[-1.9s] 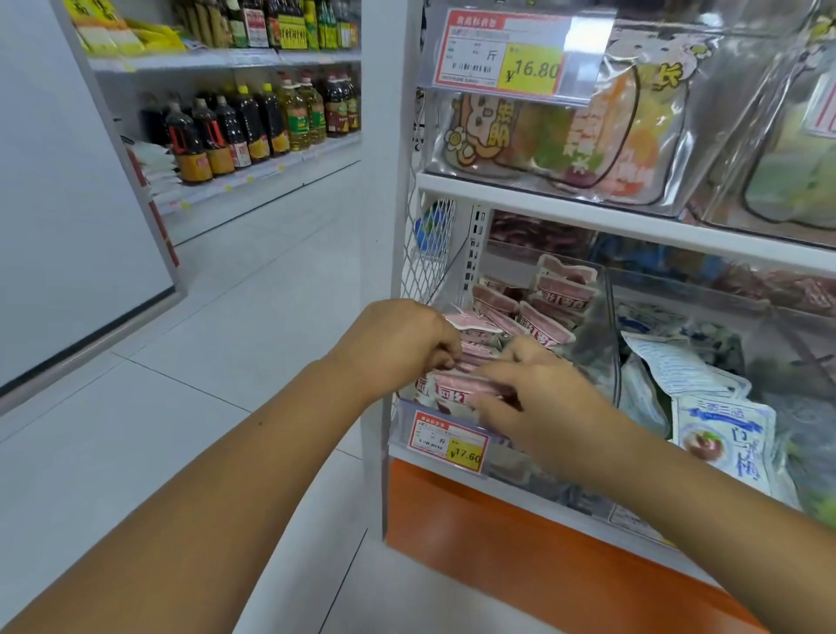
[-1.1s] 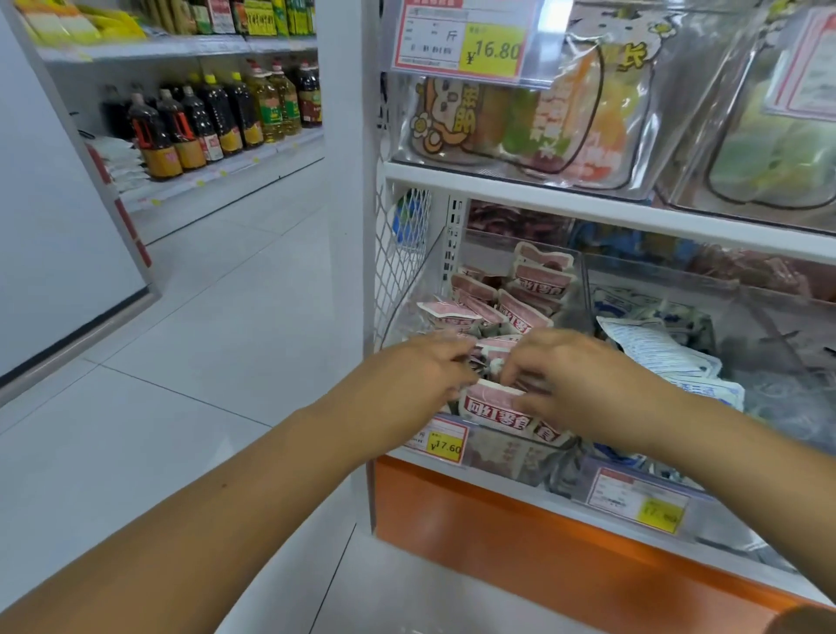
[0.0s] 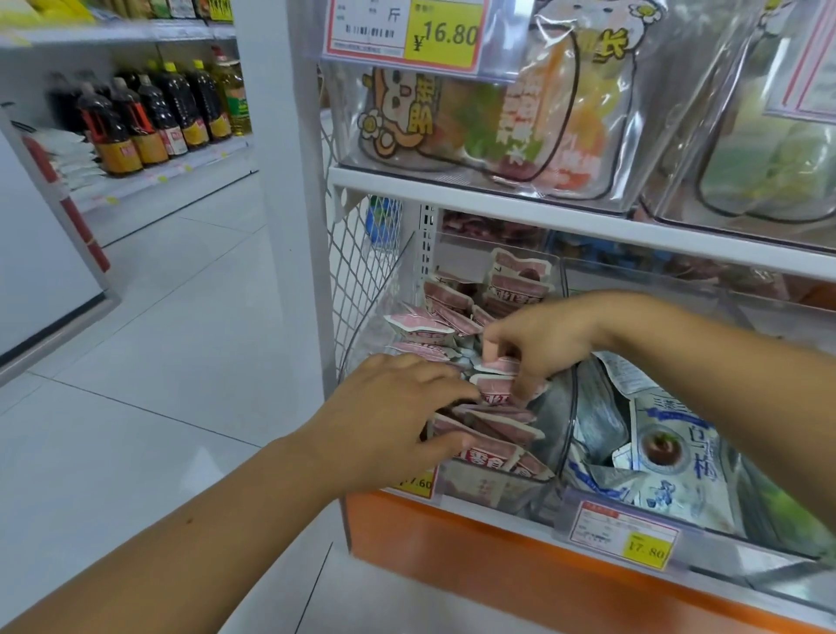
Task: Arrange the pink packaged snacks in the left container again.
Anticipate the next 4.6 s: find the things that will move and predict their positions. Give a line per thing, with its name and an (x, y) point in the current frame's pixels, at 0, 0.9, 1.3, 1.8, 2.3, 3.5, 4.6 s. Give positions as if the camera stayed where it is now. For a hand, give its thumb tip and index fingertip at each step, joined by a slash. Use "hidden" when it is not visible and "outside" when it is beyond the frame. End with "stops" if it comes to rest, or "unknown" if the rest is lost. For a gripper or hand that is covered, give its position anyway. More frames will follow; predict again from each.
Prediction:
pink snack packet: (448, 297) (448, 297) (443, 291) (433, 285) (432, 290) (439, 289) (439, 289)
left hand: (477, 435)/(486, 381) (509, 407)/(511, 360) (466, 366)/(456, 313) (459, 368)/(453, 310) (423, 402)/(440, 350) (398, 393)/(439, 334) (491, 353)/(485, 325)
right hand: (514, 405)/(490, 368) (513, 303)/(537, 315) (467, 312)/(464, 309) (423, 294)/(439, 293) (428, 273)/(423, 266) (436, 357)/(413, 310) (507, 287)/(500, 294)

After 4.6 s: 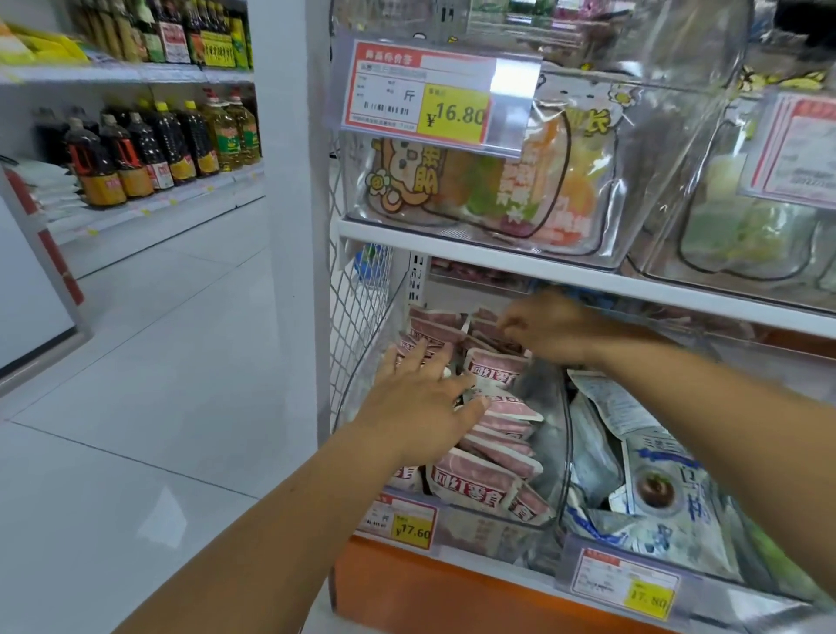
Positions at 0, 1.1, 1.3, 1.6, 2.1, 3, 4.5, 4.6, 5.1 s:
pink snack packet: (473, 486) (473, 486) (473, 486) (473, 486) (473, 486) (473, 486) (487, 495) (484, 504) (484, 504)
pink snack packet: (494, 370) (494, 370) (494, 370) (494, 370) (493, 370) (477, 389) (492, 400) stops
left hand: (486, 394)/(478, 365) (469, 372)/(463, 351) (470, 372)/(467, 352) (472, 371)/(465, 344) (478, 412)/(478, 366) (462, 458)/(466, 399) (414, 454)/(444, 387) (408, 459)/(439, 386) (395, 459)/(426, 409)
right hand: (499, 327)/(492, 335) (523, 331)/(527, 338) (527, 339)/(528, 351) (504, 347)/(513, 355) (485, 349)/(504, 352) (486, 400)/(481, 391) (459, 436)/(499, 460) (446, 448)/(473, 455) (410, 417)/(406, 420)

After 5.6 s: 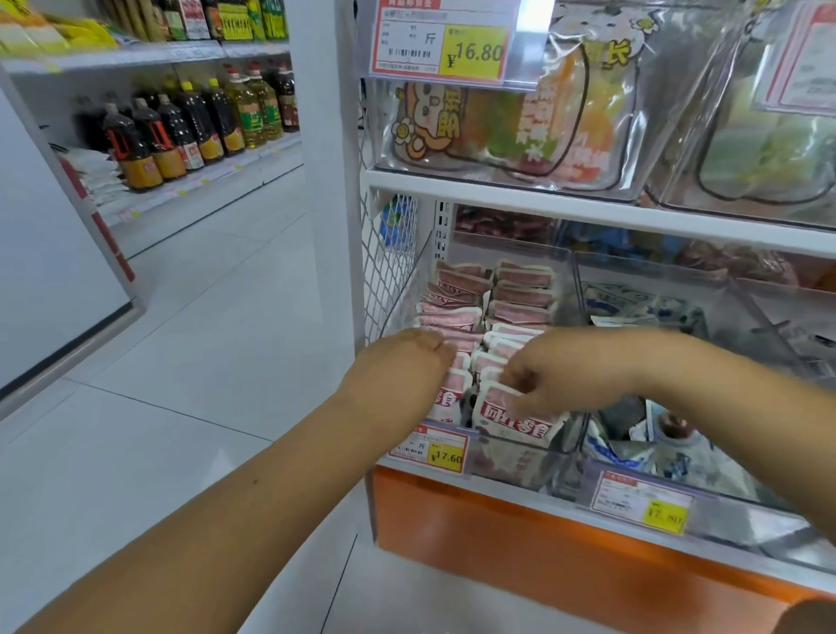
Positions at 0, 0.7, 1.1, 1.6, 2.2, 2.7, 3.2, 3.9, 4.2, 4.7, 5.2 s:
pink snack packet: (448, 318) (438, 319) (428, 311) (450, 305) (450, 305) (450, 305) (446, 314) (441, 315) (438, 311) (446, 317) (449, 315)
left hand: (423, 363)/(453, 334) (459, 375)/(460, 323) (470, 367)/(464, 319) (472, 365)/(464, 315) (475, 343)/(467, 299) (476, 345)/(468, 301) (425, 394)/(452, 367) (435, 386)/(458, 356) (434, 384)/(455, 359) (448, 384)/(468, 363) (449, 382)/(466, 356)
right hand: (506, 408)/(533, 410) (449, 326)/(448, 309) (440, 309)/(439, 304) (464, 254)/(457, 250) (486, 267)/(468, 268) (470, 252)/(463, 250) (456, 304)/(456, 303) (467, 323)/(450, 325) (440, 316)/(439, 319) (466, 325)/(468, 327) (524, 407)/(546, 400)

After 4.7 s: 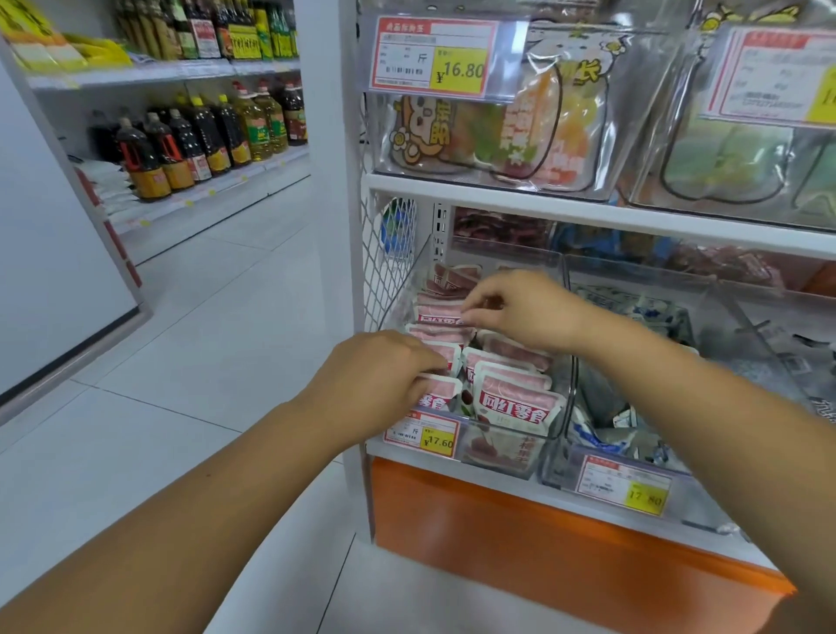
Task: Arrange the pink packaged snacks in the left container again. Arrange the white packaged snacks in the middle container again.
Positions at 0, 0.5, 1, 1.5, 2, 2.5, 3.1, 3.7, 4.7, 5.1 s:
pink snack packet: (512, 349) (512, 349) (494, 338) (493, 339) (494, 346) (496, 342) (496, 342) hidden hidden hidden
white and blue plum packets: hidden hidden hidden hidden hidden hidden (731, 404) (731, 404) (714, 420) (704, 424)
left hand: (441, 373)/(461, 355) (443, 373)/(459, 349) (483, 394)/(483, 369) (488, 389)/(504, 373) (486, 385)/(494, 358) (423, 381)/(429, 374) (435, 389)/(451, 370) (596, 351)/(604, 312) (685, 425)/(682, 393) (681, 440)/(661, 400)
right hand: (459, 320)/(461, 322) (514, 397)/(534, 390) (504, 348)/(506, 341) (509, 361)/(486, 353) (504, 369)/(507, 358) (479, 370)/(495, 376) (534, 360)/(512, 331) (612, 350)/(601, 313) (707, 359)/(682, 360) (689, 359)/(690, 359)

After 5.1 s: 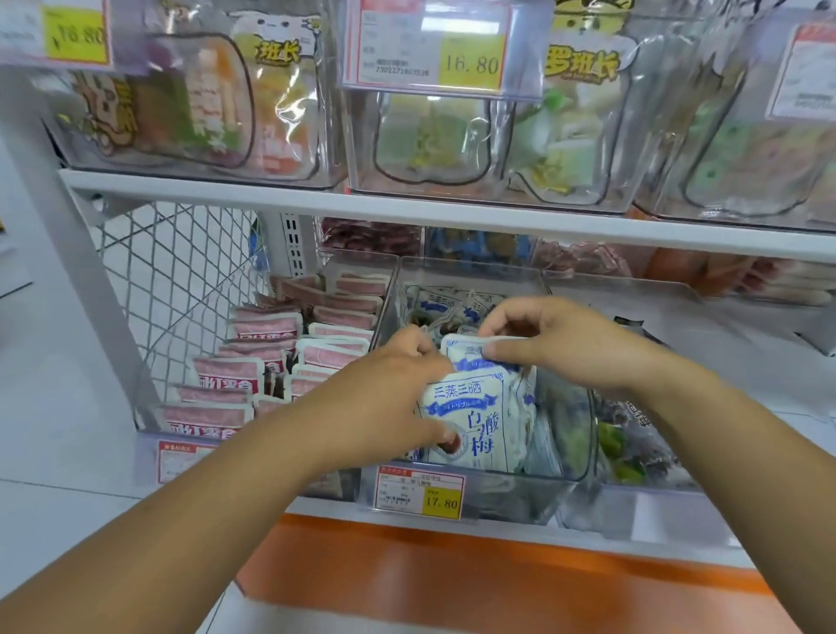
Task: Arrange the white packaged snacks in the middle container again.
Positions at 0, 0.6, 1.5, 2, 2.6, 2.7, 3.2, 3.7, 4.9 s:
white and blue plum packets: (470, 416) (532, 419) (431, 416) (416, 418) (417, 427) (418, 428) (428, 448) hidden hidden
white and blue plum packet: hidden hidden hidden hidden (477, 367) (497, 334) (504, 417) (505, 444) (505, 467)
white and blue plum packet: hidden hidden hidden hidden (520, 418) (520, 418) hidden hidden (506, 372)
left hand: (465, 435)/(453, 395) (418, 445)/(429, 416) (429, 367)/(441, 370) (425, 443)/(432, 364) (445, 437)/(435, 378) (456, 443)/(449, 370) (485, 415)/(492, 362) (499, 441)/(480, 441) (454, 443)/(471, 435)
right hand: (476, 349)/(476, 349) (535, 397)/(535, 371) (414, 444)/(421, 421) (409, 445)/(447, 445) (483, 373)/(493, 360) (498, 346)/(509, 326) (505, 428)/(524, 405) (528, 421)/(498, 405) (516, 352)/(529, 351)

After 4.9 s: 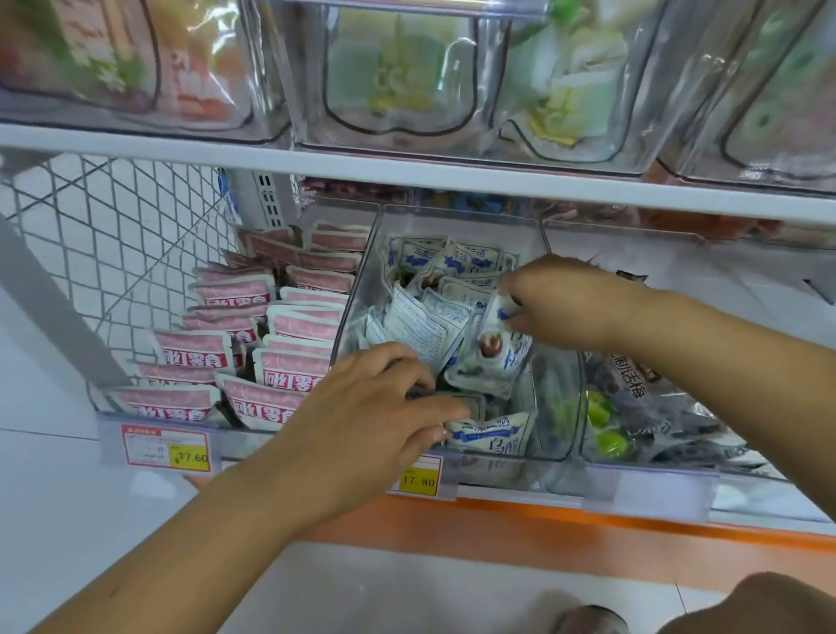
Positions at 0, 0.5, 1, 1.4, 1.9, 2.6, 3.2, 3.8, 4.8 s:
white and blue plum packet: (494, 346) (461, 344) (452, 399) (479, 405) (479, 405) (479, 405) (479, 405) hidden hidden
white and blue plum packet: (418, 327) (418, 327) (418, 327) (419, 338) (446, 325) (485, 328) (472, 351) (479, 397) (479, 380)
white and blue plum packet: hidden hidden hidden (524, 410) (524, 410) (524, 410) (524, 410) hidden (539, 379)
left hand: (436, 424)/(455, 411) (428, 431)/(451, 404) (419, 444)/(444, 427) (421, 444)/(444, 436) (418, 445)/(454, 431) (465, 371)/(464, 282) (456, 340)/(463, 306) (458, 408)/(460, 339) (492, 445)/(495, 416)
right hand: (507, 320)/(521, 318) (461, 386)/(441, 401) (455, 429)/(466, 377) (461, 374)/(450, 343) (477, 324)/(482, 300) (505, 312)/(490, 268) (482, 369)/(493, 338) (473, 418)/(477, 393) (531, 365)/(524, 352)

